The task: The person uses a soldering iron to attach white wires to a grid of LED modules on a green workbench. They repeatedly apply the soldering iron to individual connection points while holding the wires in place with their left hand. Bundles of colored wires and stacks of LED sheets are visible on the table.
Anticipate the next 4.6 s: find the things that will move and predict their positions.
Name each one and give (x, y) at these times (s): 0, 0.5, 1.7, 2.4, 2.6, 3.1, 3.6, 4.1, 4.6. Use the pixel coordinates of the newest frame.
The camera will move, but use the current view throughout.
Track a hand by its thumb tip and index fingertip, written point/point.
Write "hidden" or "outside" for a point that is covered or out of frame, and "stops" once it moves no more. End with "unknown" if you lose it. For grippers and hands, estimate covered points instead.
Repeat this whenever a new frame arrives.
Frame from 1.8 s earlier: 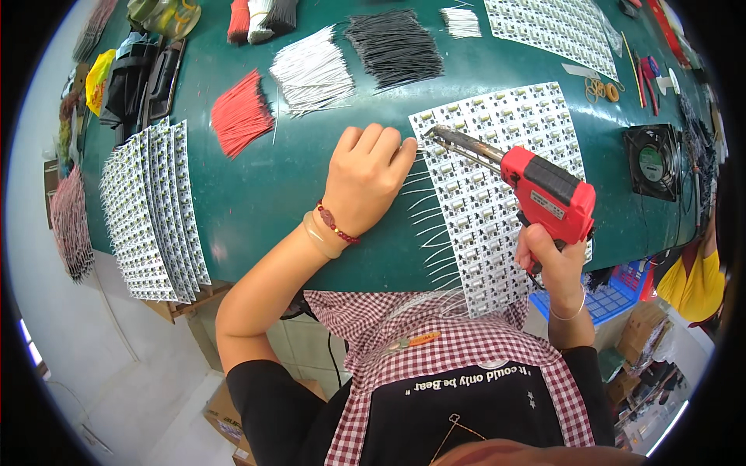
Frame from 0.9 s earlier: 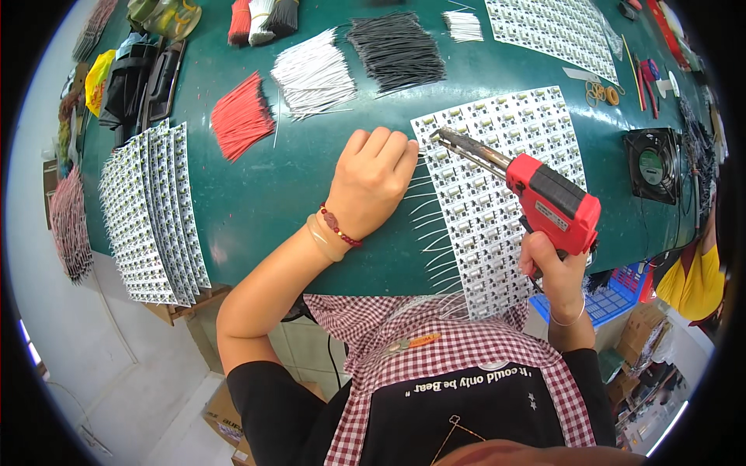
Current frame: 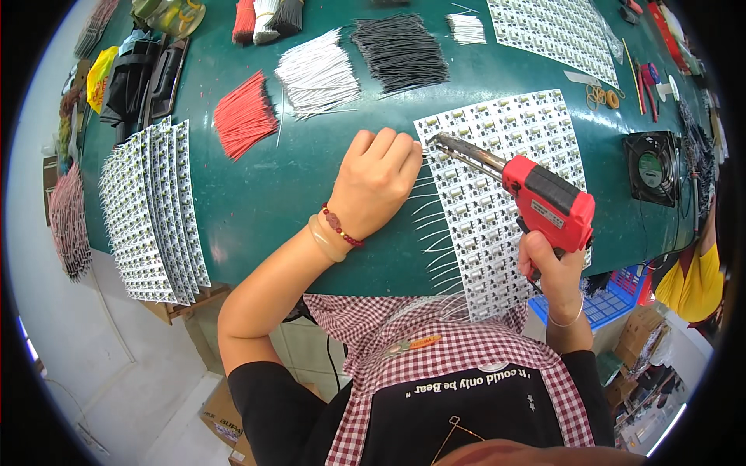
red soldering gun: (544, 200) (537, 205) (645, 220) (676, 228) (687, 252) (552, 198) (537, 196) stops
left hand: (406, 159)/(414, 148) (405, 163)/(414, 149) (401, 163)/(412, 148) (386, 146)/(400, 139) (379, 156)/(394, 146) (398, 158)/(411, 147) (399, 160)/(413, 147) (404, 163)/(410, 151) (405, 161)/(413, 150)
right hand: (524, 234)/(524, 223) (515, 240)/(518, 225) (636, 244)/(618, 214) (671, 224)/(662, 230) (675, 243)/(671, 227) (534, 232)/(535, 219) (515, 228)/(519, 219) (517, 229)/(519, 219) (518, 229)/(521, 213)

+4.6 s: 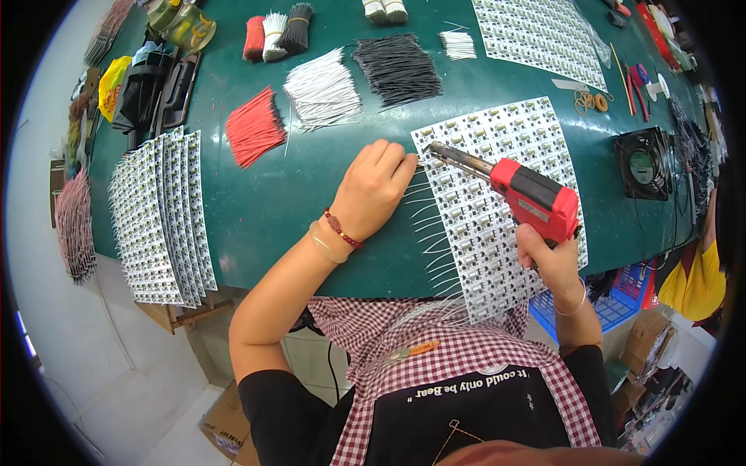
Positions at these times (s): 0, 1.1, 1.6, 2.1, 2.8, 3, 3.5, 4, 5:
red soldering gun: (533, 199) (547, 188) (533, 192) (530, 198) (537, 200) (537, 195) (535, 196) (527, 199) (533, 171)
left hand: (404, 169)/(411, 159) (394, 156)/(403, 147) (396, 160)/(409, 151) (396, 160)/(409, 151) (399, 162)/(410, 150) (400, 161)/(410, 150) (404, 162)/(411, 150) (406, 165)/(412, 151) (389, 152)/(400, 142)
right hand: (512, 230)/(514, 215) (535, 217)/(522, 199) (518, 222)/(511, 207) (516, 223)/(516, 242) (512, 233)/(514, 225) (522, 222)/(519, 237) (520, 221)/(519, 245) (504, 232)/(508, 219) (519, 202)/(518, 193)

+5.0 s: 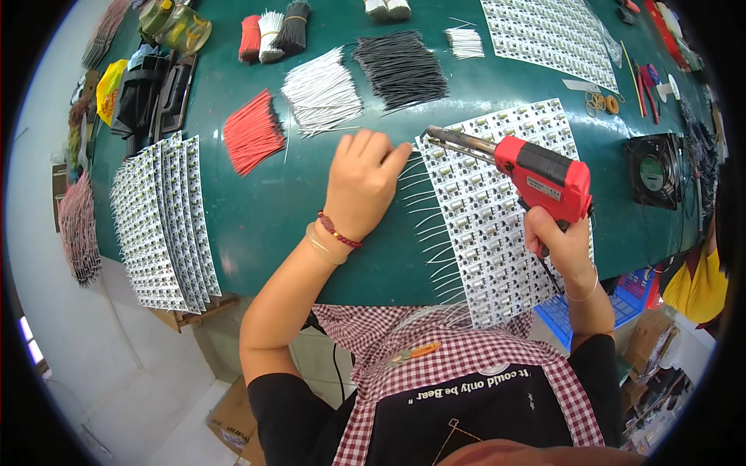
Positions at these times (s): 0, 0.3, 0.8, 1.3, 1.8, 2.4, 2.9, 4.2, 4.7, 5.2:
red soldering gun: (541, 178) (535, 183) (549, 183) (543, 176) (534, 176) (539, 179) (542, 180) (560, 171) (555, 174) (550, 182)
left hand: (392, 157)/(404, 146) (398, 162)/(408, 150) (400, 164)/(407, 150) (388, 145)/(402, 137) (393, 150)/(407, 141) (395, 152)/(407, 141) (395, 150)/(409, 141) (423, 143)/(432, 137) (416, 137)/(430, 133) (414, 139)/(430, 132)
right hand: (526, 211)/(525, 200) (515, 219)/(517, 204) (527, 217)/(528, 190) (524, 210)/(523, 185) (517, 208)/(515, 196) (517, 212)/(517, 201) (521, 213)/(522, 199) (543, 199)/(540, 196) (538, 206)/(535, 194) (532, 212)/(530, 201)

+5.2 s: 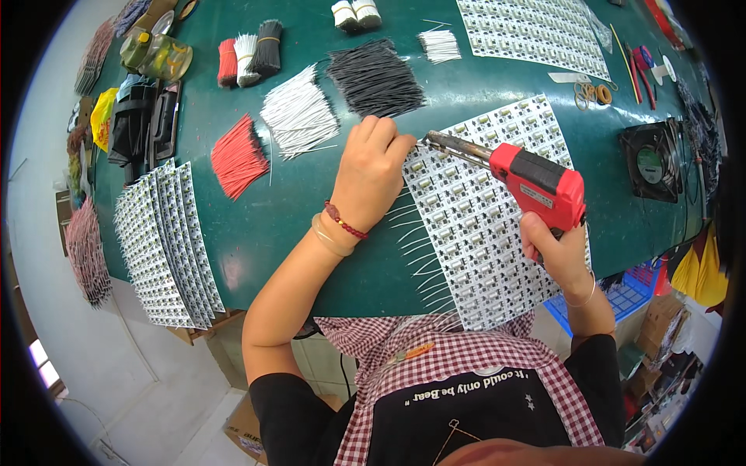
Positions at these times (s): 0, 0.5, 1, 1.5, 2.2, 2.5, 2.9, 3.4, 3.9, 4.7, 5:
red soldering gun: (536, 185) (535, 186) (548, 185) (544, 186) (548, 191) (554, 192) (558, 204) (545, 204) (543, 204) (546, 206) (538, 208)
left hand: (394, 151)/(409, 143) (395, 151)/(410, 143) (397, 150)/(409, 144) (407, 167)/(412, 157) (408, 166)/(415, 158) stops
right hand: (518, 218)/(517, 205) (516, 220)/(517, 209) (529, 219)/(529, 211) (526, 220)/(526, 211) (527, 225)/(528, 208) (534, 225)/(535, 216) (539, 233)/(538, 231) (529, 233)/(526, 229) (524, 235)/(522, 223) (523, 241)/(523, 224) (517, 243)/(519, 225)

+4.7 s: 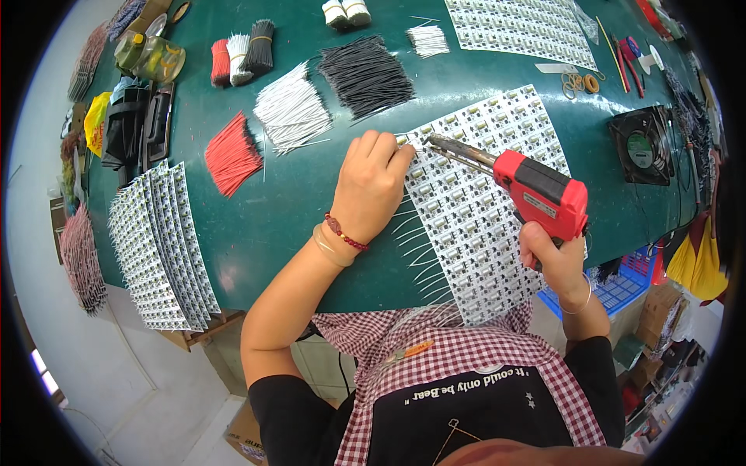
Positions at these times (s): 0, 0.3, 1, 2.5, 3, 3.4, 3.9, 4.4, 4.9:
red soldering gun: (540, 192) (532, 195) (536, 193) (537, 199) (538, 200) (533, 202) (578, 187) (634, 193) (625, 200)
left hand: (398, 163)/(410, 153) (399, 161)/(411, 152) (400, 161)/(409, 153) (405, 169)/(415, 162) (406, 170)/(416, 162) (407, 170)/(417, 163) (405, 168)/(415, 164) (384, 172)/(399, 165) (424, 54)/(424, 43)
right hand: (518, 228)/(517, 211) (513, 230)/(513, 213) (515, 227)/(514, 212) (517, 232)/(515, 216) (517, 234)/(518, 219) (512, 237)/(516, 217) (564, 211)/(551, 196) (632, 206)/(612, 193) (621, 213)/(604, 198)

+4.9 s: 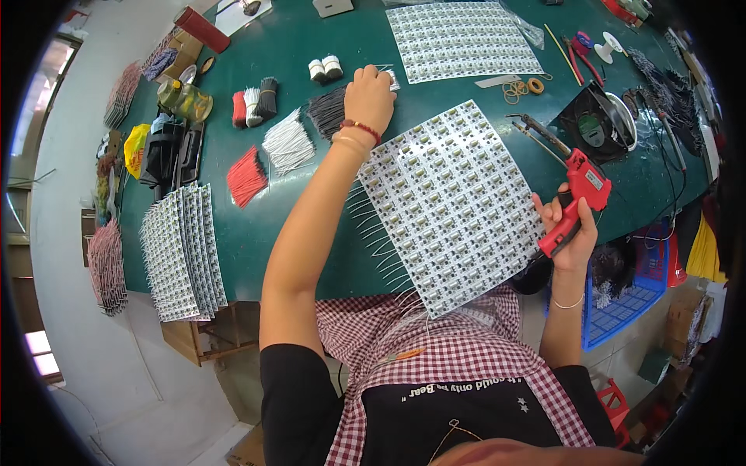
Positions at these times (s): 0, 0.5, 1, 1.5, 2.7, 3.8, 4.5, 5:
red soldering gun: (586, 182) (579, 183) (569, 176) (567, 181) (468, 256) (459, 267) (469, 291) (516, 284)
small bunch of short white wires: hidden hidden hidden (443, 172) (436, 283) (426, 295) (436, 311) (416, 309)
left hand: (388, 94)/(387, 85) (389, 91)/(385, 87) (387, 91)/(388, 87) (439, 177)/(447, 184) (427, 291)/(430, 283) (416, 300)/(417, 294) (423, 316)/(425, 310) (403, 314)/(409, 306)
right hand: (584, 196)/(564, 187) (576, 197)/(554, 188) (567, 190)/(547, 181) (533, 210)/(534, 187) (438, 291)/(443, 276) (430, 300)/(431, 285) (435, 318)/(438, 299) (486, 308)/(485, 281)

